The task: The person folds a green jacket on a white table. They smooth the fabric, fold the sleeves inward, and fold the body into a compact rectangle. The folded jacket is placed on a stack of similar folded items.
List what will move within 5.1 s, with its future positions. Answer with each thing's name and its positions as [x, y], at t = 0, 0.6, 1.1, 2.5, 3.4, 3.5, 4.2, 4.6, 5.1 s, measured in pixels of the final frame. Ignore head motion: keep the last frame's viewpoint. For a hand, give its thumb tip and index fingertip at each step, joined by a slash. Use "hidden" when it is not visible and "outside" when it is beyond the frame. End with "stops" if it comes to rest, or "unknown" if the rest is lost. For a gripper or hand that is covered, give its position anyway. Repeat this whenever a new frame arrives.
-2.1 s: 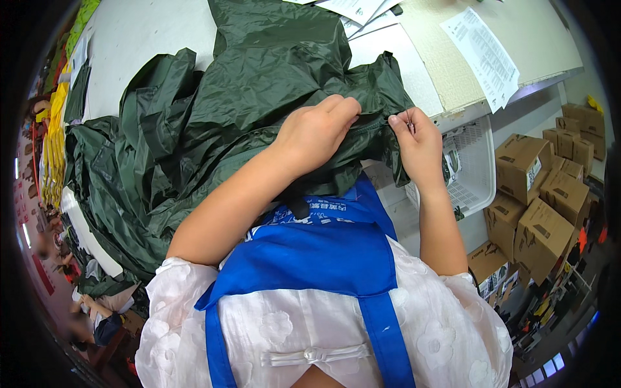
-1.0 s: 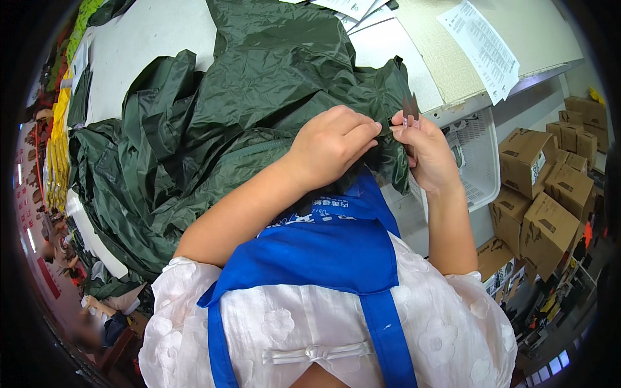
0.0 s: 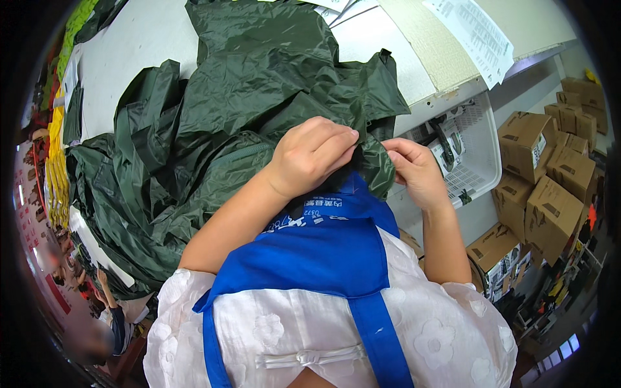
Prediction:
dark green jacket: [254, 112] [253, 111] [254, 110] [245, 119] [242, 123] [240, 120] [226, 120] [215, 152] [214, 161]
pink thread snips: [408, 126] [388, 126] [391, 116] [421, 55] hidden hidden [350, 108] [277, 154] [236, 196]
left hand: [347, 144]/[354, 135] [349, 141]/[351, 132] [347, 134]/[351, 125] [289, 185]/[291, 167] [273, 184]/[272, 174] [276, 183]/[275, 173] [258, 189]/[257, 171] [219, 218]/[204, 210] [220, 233]/[207, 225]
right hand: [385, 152]/[375, 149] [376, 137]/[374, 125] [372, 140]/[377, 121] [411, 57]/[424, 51] [345, 134]/[346, 126] [346, 133]/[347, 125] [344, 112]/[349, 102] [277, 155]/[271, 151] [240, 191]/[227, 189]

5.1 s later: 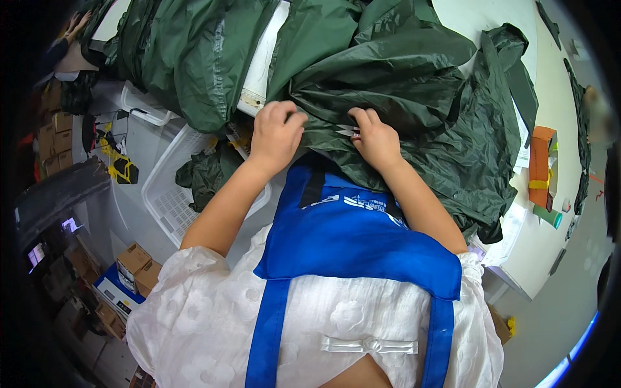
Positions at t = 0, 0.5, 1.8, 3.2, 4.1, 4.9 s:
dark green jacket: [398, 107] [401, 112] [410, 91] [420, 95] [420, 87] [417, 105]
pink thread snips: [349, 132] [356, 128] hidden [416, 82] [402, 98] [368, 139]
left hand: [300, 132]/[312, 114] [326, 150]/[335, 142] [291, 115]/[294, 111] [283, 70]/[296, 59] [345, 103]/[343, 94] [355, 96]/[356, 92]
right hand: [358, 135]/[353, 120] [358, 133]/[358, 122] [353, 131]/[356, 127] [398, 89]/[397, 69] [400, 97]/[406, 94] [370, 125]/[367, 112]

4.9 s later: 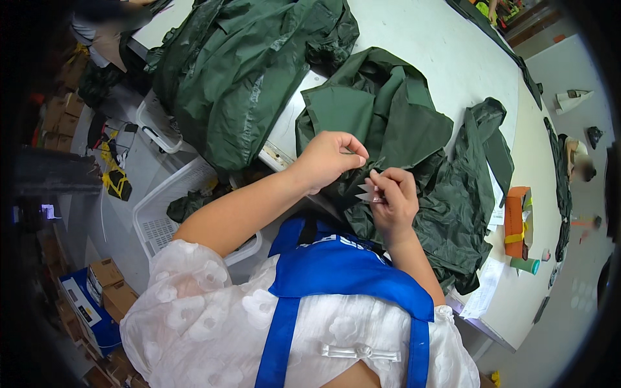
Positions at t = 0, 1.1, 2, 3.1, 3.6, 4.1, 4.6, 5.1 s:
dark green jacket: [408, 170] [410, 159] [390, 147] [488, 68] [458, 109] [494, 44] [384, 119] [421, 126]
pink thread snips: [371, 193] [416, 195] hidden hidden hidden hidden hidden [477, 155]
left hand: [364, 161]/[365, 158] [310, 186]/[308, 171] [197, 109]/[187, 92] outside outside unknown
right hand: [372, 183]/[373, 173] [415, 190]/[413, 181] [501, 204]/[504, 205] [589, 261]/[586, 259] [607, 166]/[603, 160] [596, 273]/[599, 264] [416, 287]/[410, 288] [470, 166]/[481, 155]

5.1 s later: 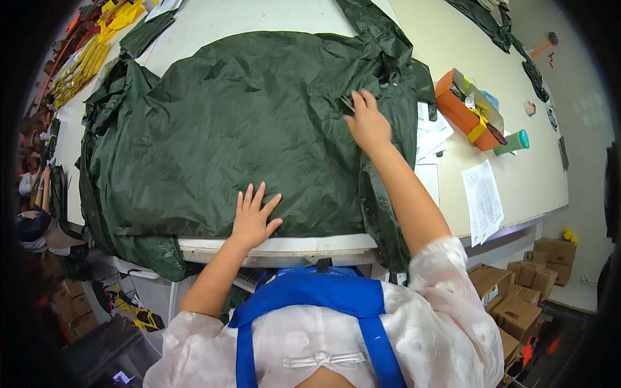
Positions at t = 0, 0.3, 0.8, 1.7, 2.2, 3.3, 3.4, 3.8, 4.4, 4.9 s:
dark green jacket: [267, 136] [273, 138] [311, 146] [312, 161] [314, 175] [323, 151] [307, 157] [286, 171] [278, 181] [291, 180]
pink thread snips: [349, 105] hidden hidden [461, 205] stops
left hand: [279, 221]/[279, 197] [280, 232]/[278, 203] [269, 234]/[268, 205] [364, 277]/[372, 258] [364, 321]/[367, 317] [386, 227]/[378, 222] [376, 235]/[365, 229] [287, 182]/[279, 175] [336, 182]/[349, 170] [376, 197]/[387, 188]
right hand: [351, 122]/[354, 100] [404, 89]/[401, 77] [447, 167]/[445, 152] [397, 264]/[406, 260] [426, 284]/[419, 277] [449, 167]/[453, 165] [448, 169]/[452, 161] [390, 184]/[387, 172] [400, 154]/[376, 149] [427, 164]/[409, 159]

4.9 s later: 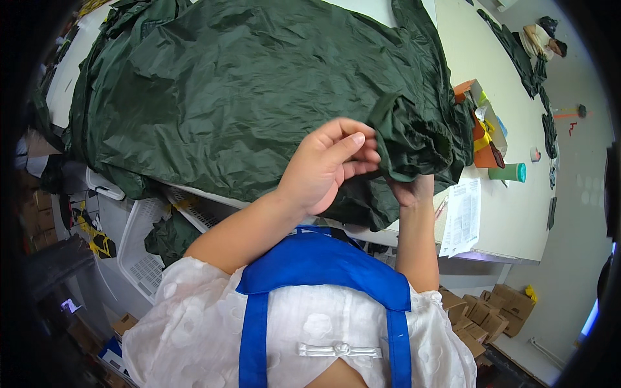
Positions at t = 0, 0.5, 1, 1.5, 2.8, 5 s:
dark green jacket: [272, 102] [305, 100] [313, 108] [327, 111] [378, 132] [287, 91]
orange cardboard box: [483, 126] [483, 126] [483, 126] [483, 117] [493, 114] [493, 114]
left hand: [354, 135]/[370, 133] [356, 176]/[372, 160] [211, 157]/[217, 142] [207, 140]/[196, 136] [199, 139]/[202, 133] [262, 68]/[260, 69]
right hand: [420, 140]/[403, 129] [392, 172]/[398, 149] [415, 150]/[423, 133] [477, 118]/[481, 113] [478, 191]/[475, 189] [273, 151]/[267, 145]

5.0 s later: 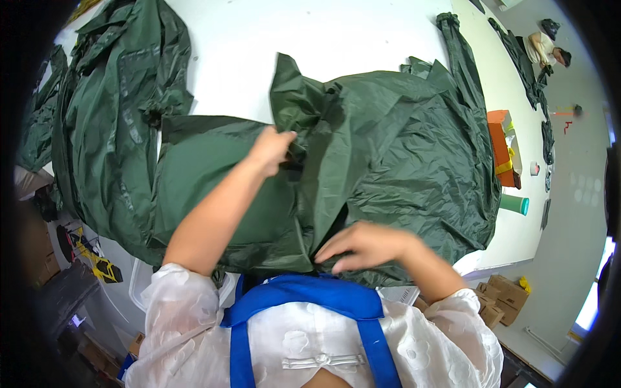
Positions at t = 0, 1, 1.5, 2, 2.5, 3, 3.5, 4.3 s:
dark green jacket: [340, 175] [331, 173] [312, 126] [314, 157] [312, 146] [300, 153] [294, 171] [377, 200]
pile of green jackets: [116, 126] [116, 126] [116, 126] [116, 126] [105, 158] [90, 151] [102, 168] [102, 168]
left hand: [299, 131]/[291, 124] [177, 139]/[178, 137] unknown
right hand: [338, 257]/[328, 247] [474, 102]/[476, 104] [517, 106]/[514, 102] [413, 174]/[426, 149] [372, 182]/[386, 160] [375, 184]/[390, 163] [363, 171]/[377, 150] [442, 232]/[456, 220]

